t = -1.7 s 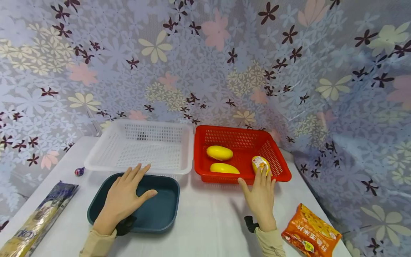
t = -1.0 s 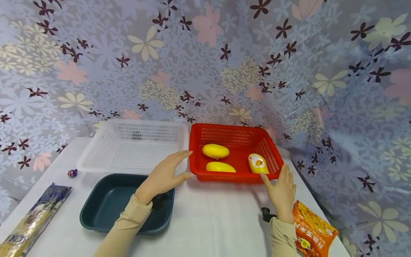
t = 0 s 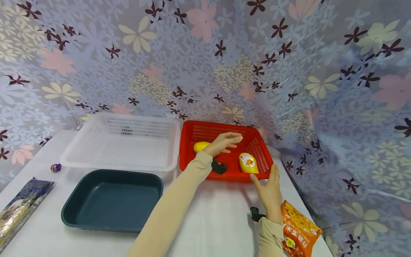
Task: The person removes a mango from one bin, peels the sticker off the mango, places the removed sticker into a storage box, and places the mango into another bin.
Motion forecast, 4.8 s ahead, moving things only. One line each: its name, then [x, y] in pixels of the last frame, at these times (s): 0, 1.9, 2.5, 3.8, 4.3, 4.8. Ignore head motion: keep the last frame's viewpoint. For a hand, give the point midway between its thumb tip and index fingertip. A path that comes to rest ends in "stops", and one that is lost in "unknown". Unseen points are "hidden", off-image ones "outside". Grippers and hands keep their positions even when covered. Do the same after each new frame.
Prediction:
yellow mango: [249, 164] [249, 165] [249, 160] [235, 160] [219, 183] [199, 208]
white fruit sticker: [248, 161] [248, 163] [249, 156] [232, 155] [216, 179] [197, 203]
left hand: [246, 137] [256, 153] [253, 151] [239, 149] [223, 172] [205, 195]

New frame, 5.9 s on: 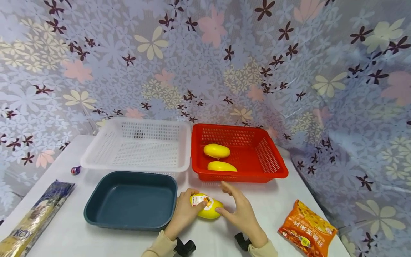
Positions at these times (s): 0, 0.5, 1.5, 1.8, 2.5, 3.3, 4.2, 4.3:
white fruit sticker: [203, 202] [206, 204] [208, 208] [208, 209] [171, 185] [161, 189] [156, 185] [155, 184]
left hand: [208, 197] [211, 200] [211, 200] [214, 200] [175, 176] [164, 188] [160, 187] [160, 186]
right hand: [224, 194] [214, 204] [212, 207] [212, 207] [215, 204] stops

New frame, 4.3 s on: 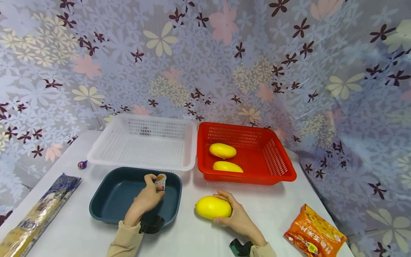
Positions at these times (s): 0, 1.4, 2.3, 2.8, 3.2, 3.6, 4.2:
yellow mango: [213, 208] [213, 208] [214, 209] [214, 207] [206, 196] [194, 163] [173, 140]
white fruit sticker: [161, 182] [163, 190] stops
left hand: [165, 184] [163, 183] [103, 153] [107, 151] stops
right hand: [220, 204] [220, 204] [220, 204] [220, 203] [213, 191] [200, 160] [180, 137]

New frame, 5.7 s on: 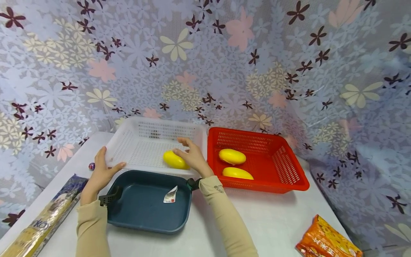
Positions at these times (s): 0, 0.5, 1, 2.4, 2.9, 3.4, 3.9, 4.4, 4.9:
right hand: [181, 144] [194, 147] [221, 159] [302, 175] [300, 177] [299, 177] unknown

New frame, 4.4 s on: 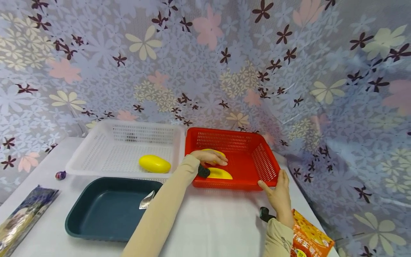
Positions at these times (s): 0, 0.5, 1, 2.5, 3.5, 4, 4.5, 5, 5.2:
yellow mango: [218, 174] [218, 174] [218, 173] [230, 178] [198, 214] [195, 216] [191, 215] [194, 217] [195, 216]
white fruit sticker: hidden hidden hidden [239, 182] [204, 217] [202, 214] [195, 214] [197, 214] [198, 213]
left hand: [232, 162] [234, 171] [230, 173] [233, 167] [206, 200] [207, 204] [198, 204] stops

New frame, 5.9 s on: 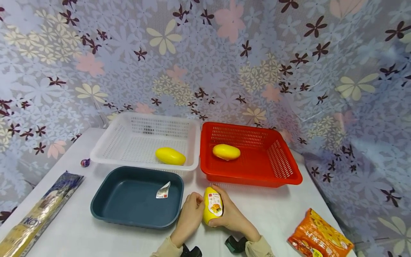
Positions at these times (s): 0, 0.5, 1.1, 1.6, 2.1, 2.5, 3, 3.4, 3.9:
white fruit sticker: [216, 204] [216, 205] [217, 205] [202, 187] [161, 187] [147, 188] [148, 192] [148, 199] [148, 196]
left hand: [209, 201] [217, 208] [220, 208] [207, 185] [165, 182] [153, 184] [153, 187] [152, 193] [151, 193]

